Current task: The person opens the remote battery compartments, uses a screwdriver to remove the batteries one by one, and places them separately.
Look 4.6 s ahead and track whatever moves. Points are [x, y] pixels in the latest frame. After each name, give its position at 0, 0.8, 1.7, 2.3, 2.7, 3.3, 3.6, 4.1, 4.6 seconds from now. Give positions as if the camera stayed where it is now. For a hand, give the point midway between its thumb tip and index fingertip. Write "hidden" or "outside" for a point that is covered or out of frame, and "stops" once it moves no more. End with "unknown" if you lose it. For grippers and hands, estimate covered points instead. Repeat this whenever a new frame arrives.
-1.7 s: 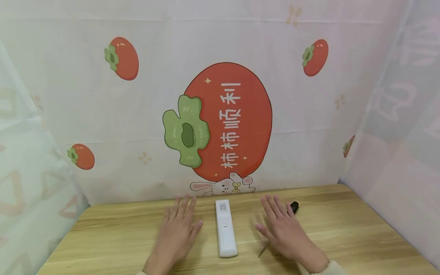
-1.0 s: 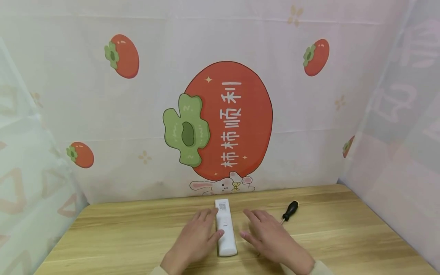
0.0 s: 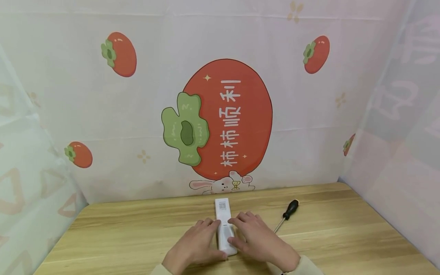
right hand: [226, 234] [223, 241] [220, 240] [220, 238] [220, 238] [220, 238] [220, 237] [225, 225] [227, 220]

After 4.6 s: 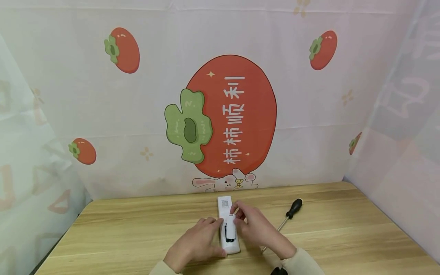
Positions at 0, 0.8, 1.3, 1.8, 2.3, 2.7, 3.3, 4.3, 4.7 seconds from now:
white battery cover: [231, 228] [247, 213] [248, 217] stops
right hand: [230, 219] [250, 210] [253, 213] [253, 214] [252, 214] [259, 208] [276, 199] [289, 200] [291, 203]

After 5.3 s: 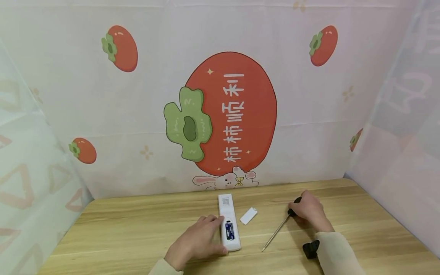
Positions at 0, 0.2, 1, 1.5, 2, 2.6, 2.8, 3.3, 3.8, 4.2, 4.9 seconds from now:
black and yellow screwdriver: [288, 217] [288, 217] [284, 205] [281, 194] [274, 192] [263, 190] [260, 192] [255, 195] [247, 199] stops
right hand: [295, 202] [296, 202] [292, 187] [289, 175] [284, 169] [273, 169] [269, 170] [261, 172] [250, 178] [246, 183] [247, 182]

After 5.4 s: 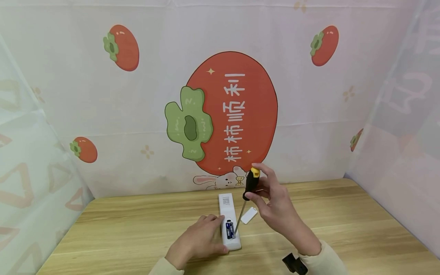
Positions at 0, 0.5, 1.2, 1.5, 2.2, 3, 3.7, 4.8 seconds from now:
black and yellow screwdriver: [245, 200] [243, 203] [242, 203] [242, 203] [240, 203] [234, 195] [234, 202] [236, 204]
right hand: [246, 182] [242, 185] [241, 185] [241, 186] [239, 185] [228, 175] [227, 184] [230, 187]

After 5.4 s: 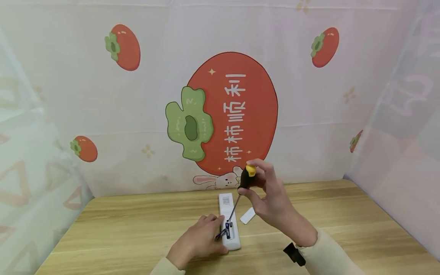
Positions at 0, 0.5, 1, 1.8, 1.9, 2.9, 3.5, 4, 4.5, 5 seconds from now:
black and yellow screwdriver: [240, 195] [240, 198] [235, 199] [233, 197] [232, 198] [228, 196] [228, 187] [229, 183] [230, 189] [230, 200]
right hand: [239, 180] [240, 182] [235, 184] [231, 183] [229, 184] [223, 181] [222, 168] [224, 164] [225, 172] [225, 187]

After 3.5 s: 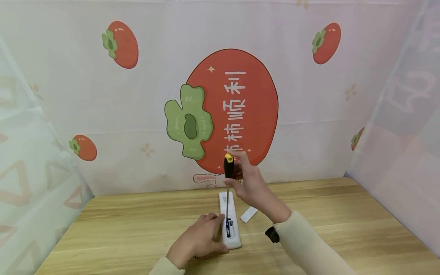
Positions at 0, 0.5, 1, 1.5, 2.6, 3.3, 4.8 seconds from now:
black and yellow screwdriver: [228, 186] [229, 182] [230, 188] [229, 199] [227, 191] [226, 185] [227, 187]
right hand: [222, 167] [224, 163] [225, 171] [225, 186] [220, 174] [219, 168] [221, 169]

